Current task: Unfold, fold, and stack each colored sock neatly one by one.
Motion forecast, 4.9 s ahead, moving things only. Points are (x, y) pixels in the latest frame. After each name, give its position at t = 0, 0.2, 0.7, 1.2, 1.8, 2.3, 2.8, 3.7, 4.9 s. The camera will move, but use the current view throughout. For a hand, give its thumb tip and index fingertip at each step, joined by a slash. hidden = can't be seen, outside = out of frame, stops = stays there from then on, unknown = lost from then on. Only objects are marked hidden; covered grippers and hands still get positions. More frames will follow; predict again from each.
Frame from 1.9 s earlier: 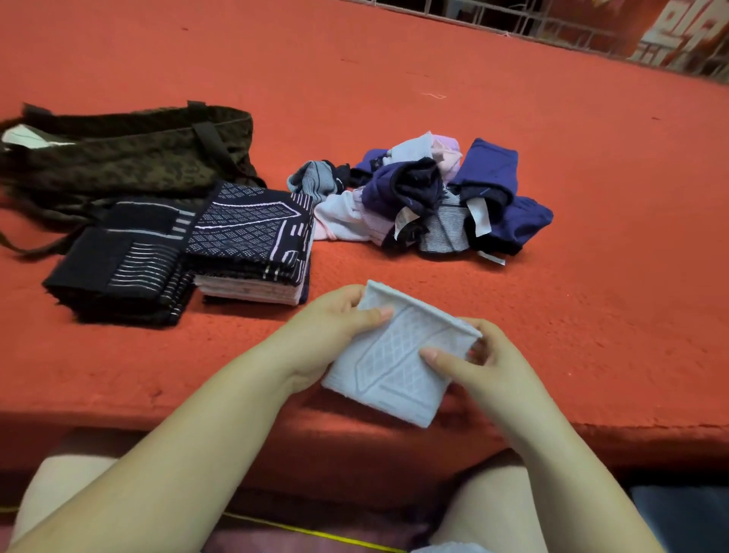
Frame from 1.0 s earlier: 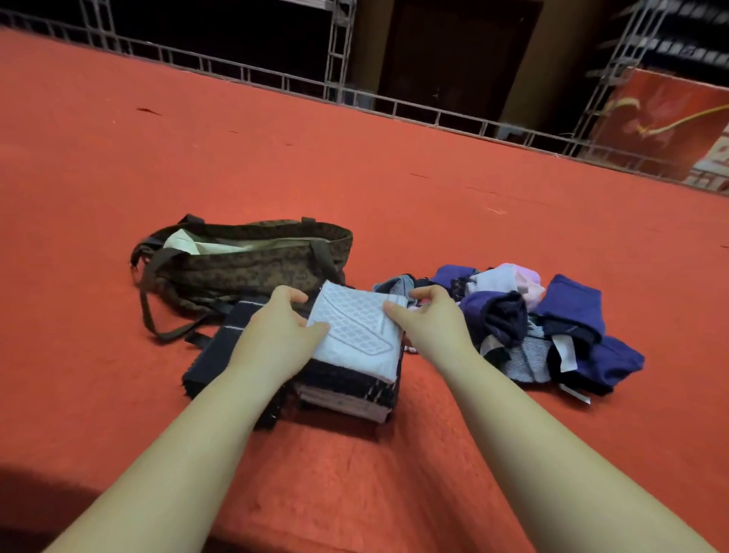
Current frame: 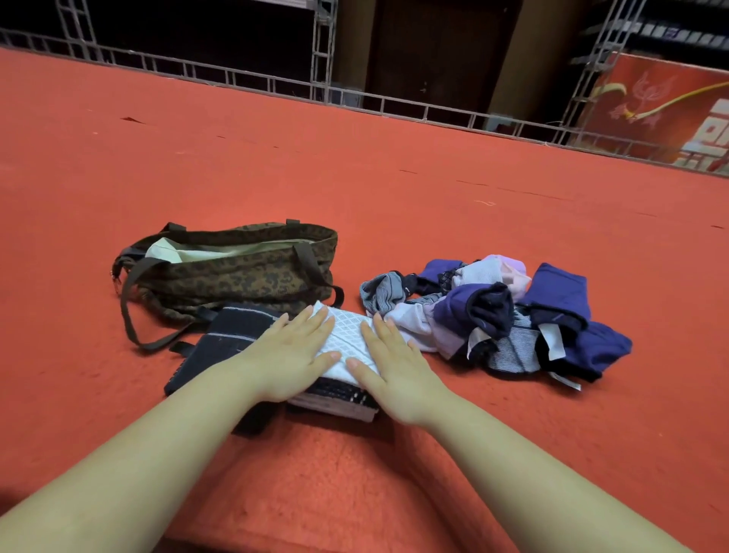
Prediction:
navy sock with purple lines: (475, 310) (475, 310) (475, 310) (491, 315) (500, 436) (505, 469) (517, 461) (501, 489) (526, 506)
left hand: (337, 350)/(333, 312) (336, 333)/(334, 310) (467, 305)/(455, 297) (477, 286)/(474, 298) (482, 394)/(490, 398) (467, 399)/(490, 426) (395, 401)/(419, 416) (486, 520)/(470, 472) (507, 488)/(473, 448)
right hand: (349, 360)/(361, 320) (401, 340)/(402, 316) (495, 323)/(505, 297) (512, 304)/(510, 304) (535, 422)/(529, 411) (544, 460)/(528, 457) (666, 452)/(642, 468) (522, 541)/(524, 493) (586, 465)/(581, 478)

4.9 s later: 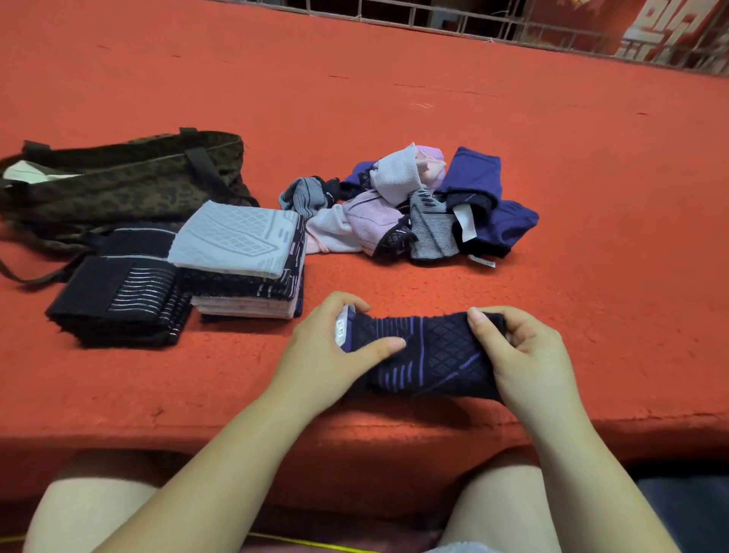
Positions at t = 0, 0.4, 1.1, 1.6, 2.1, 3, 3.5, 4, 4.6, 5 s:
navy sock with purple lines: (419, 355) (403, 351) (406, 369) (389, 368) (386, 372) (380, 392) (369, 389) (383, 385) (400, 391) (392, 389)
left hand: (400, 342)/(372, 316) (349, 325)/(341, 306) (312, 313)/(308, 330) (362, 414)/(358, 381) (315, 395)/(317, 375) (335, 348)/(329, 348) (315, 348)/(317, 342) (315, 358)/(310, 334) (317, 333)/(328, 307) (350, 404)/(350, 329)
right hand: (469, 312)/(462, 321) (486, 314)/(476, 327) (480, 320)/(479, 329) (391, 404)/(393, 364) (442, 380)/(443, 360) (421, 348)/(428, 323) (399, 346)/(407, 333) (454, 341)/(462, 349) (473, 331)/(480, 311) (395, 383)/(423, 329)

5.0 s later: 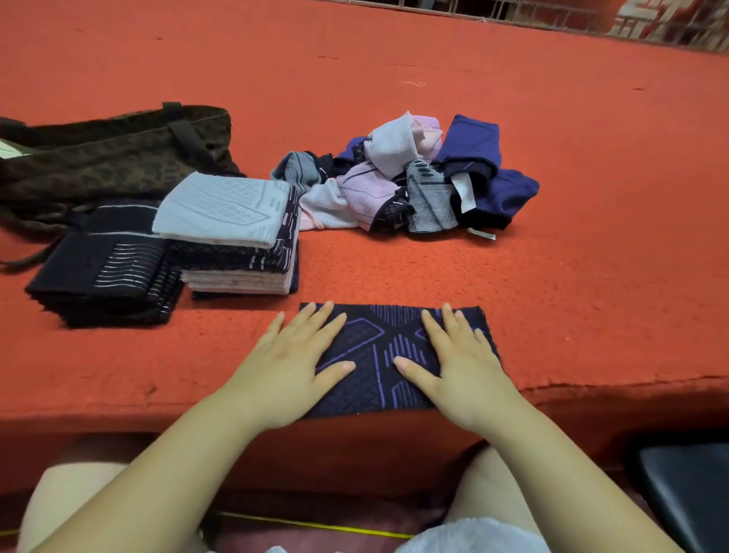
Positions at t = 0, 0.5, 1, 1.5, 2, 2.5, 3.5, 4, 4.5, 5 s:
navy sock with purple lines: (393, 357) (393, 357) (403, 350) (436, 356) (442, 367) (418, 363) (226, 194) (228, 202) stops
left hand: (352, 371)/(348, 302) (314, 437)/(330, 385) (321, 351)/(318, 336) (423, 307)/(410, 293) (416, 345)/(413, 311) (418, 323)/(412, 319) (177, 187)/(150, 212) (214, 197)/(216, 159) (220, 193)/(217, 168) (402, 206)/(401, 198)
right hand: (397, 354)/(424, 300) (323, 444)/(332, 343) (364, 350)/(355, 355) (465, 350)/(490, 318) (482, 365)/(508, 368) (451, 336)/(469, 301) (264, 170)/(291, 152) (222, 221)/(242, 165) (237, 215)/(263, 178) (439, 216)/(447, 198)

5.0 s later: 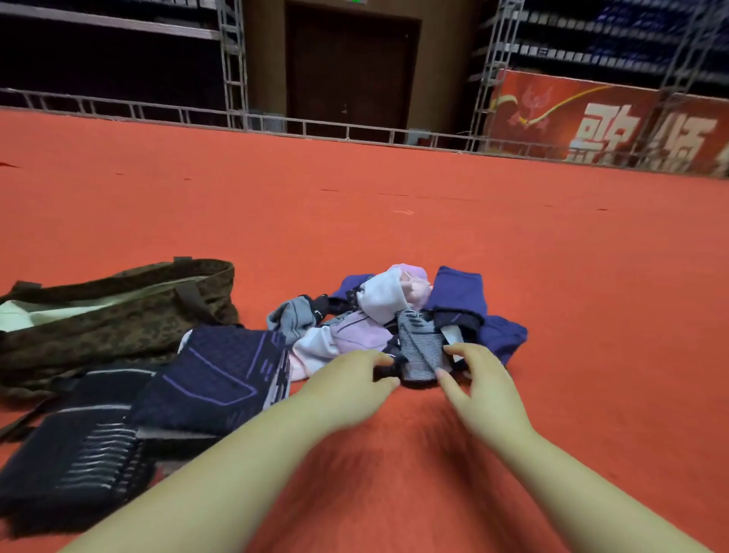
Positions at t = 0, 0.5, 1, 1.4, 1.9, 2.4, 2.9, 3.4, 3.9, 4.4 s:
navy sock with purple lining: (457, 299) (457, 299) (462, 302) (466, 326) (412, 480) (371, 524) (387, 466) (392, 499) (379, 526) (395, 532)
left hand: (398, 375)/(397, 360) (454, 323)/(443, 313) (458, 314)/(443, 306) (446, 331)/(435, 324) (388, 450)/(401, 440) (359, 453)/(378, 448) (262, 413)/(297, 421) (310, 436)/(333, 444) (358, 513)/(334, 448) (371, 528)/(358, 517)
right hand: (437, 374)/(443, 353) (481, 303)/(495, 290) (470, 289)/(483, 285) (492, 317)/(508, 294) (435, 461)/(452, 401) (396, 459)/(385, 472) (505, 442)/(491, 453) (496, 444)/(489, 474) (407, 544)/(405, 478) (434, 504)/(432, 497)

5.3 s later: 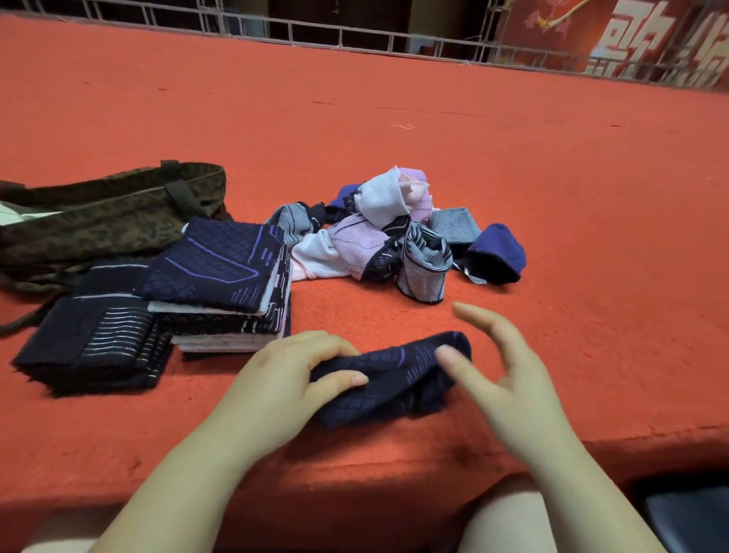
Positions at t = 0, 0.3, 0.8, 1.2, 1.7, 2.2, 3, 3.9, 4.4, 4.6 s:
navy sock with purple lining: (387, 380) (377, 388) (386, 403) (398, 420) (362, 410) (369, 407) (369, 413) (386, 439) (372, 430) (372, 430)
left hand: (367, 377)/(365, 359) (374, 374)/(376, 365) (326, 368)/(322, 365) (355, 449)/(354, 395) (319, 329)/(322, 348) (289, 347)/(283, 369) (301, 472)/(317, 451) (297, 357)/(293, 380) (349, 443)/(338, 376) (316, 438)/(312, 384)
right hand: (432, 353)/(446, 314) (375, 390)/(392, 373) (470, 384)/(463, 377) (442, 384)/(449, 354) (396, 394)/(415, 383) (459, 364)/(456, 368) (410, 464)/(405, 439) (487, 356)/(495, 377) (378, 447)/(391, 372) (411, 428)/(437, 366)

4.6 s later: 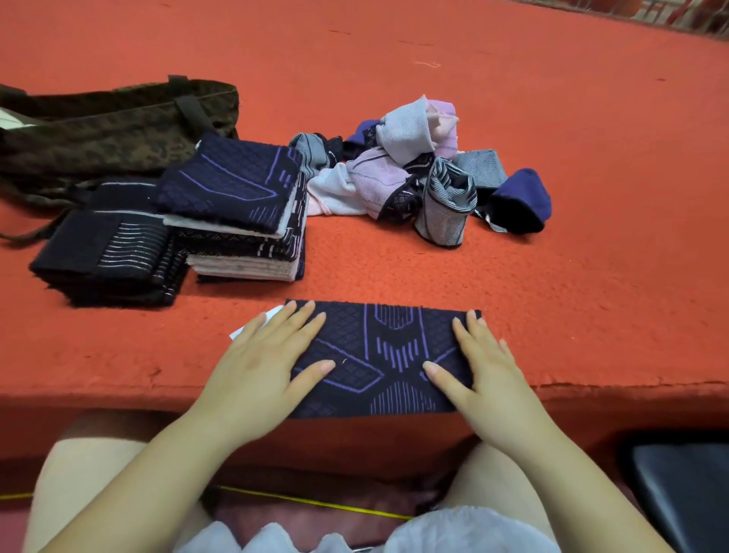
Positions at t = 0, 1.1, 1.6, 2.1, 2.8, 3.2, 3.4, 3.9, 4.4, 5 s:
navy sock with purple lining: (385, 358) (362, 358) (390, 372) (436, 378) (436, 361) (335, 206) (259, 138) (202, 145) (209, 141) (209, 141)
left hand: (332, 359)/(327, 314) (312, 353)/(306, 348) (377, 333)/(361, 305) (418, 339)/(413, 318) (443, 317)/(443, 321) (310, 167)/(320, 173) (213, 132)/(216, 156) (185, 172)/(128, 200) (245, 151)/(247, 113) (300, 140)/(306, 112)
right hand: (423, 361)/(452, 306) (313, 378)/(311, 362) (407, 359)/(405, 327) (466, 369)/(490, 328) (445, 360)/(458, 352) (392, 217)/(391, 215) (318, 118)/(325, 123) (231, 127)/(240, 119) (242, 157)/(260, 114) (326, 186)/(344, 147)

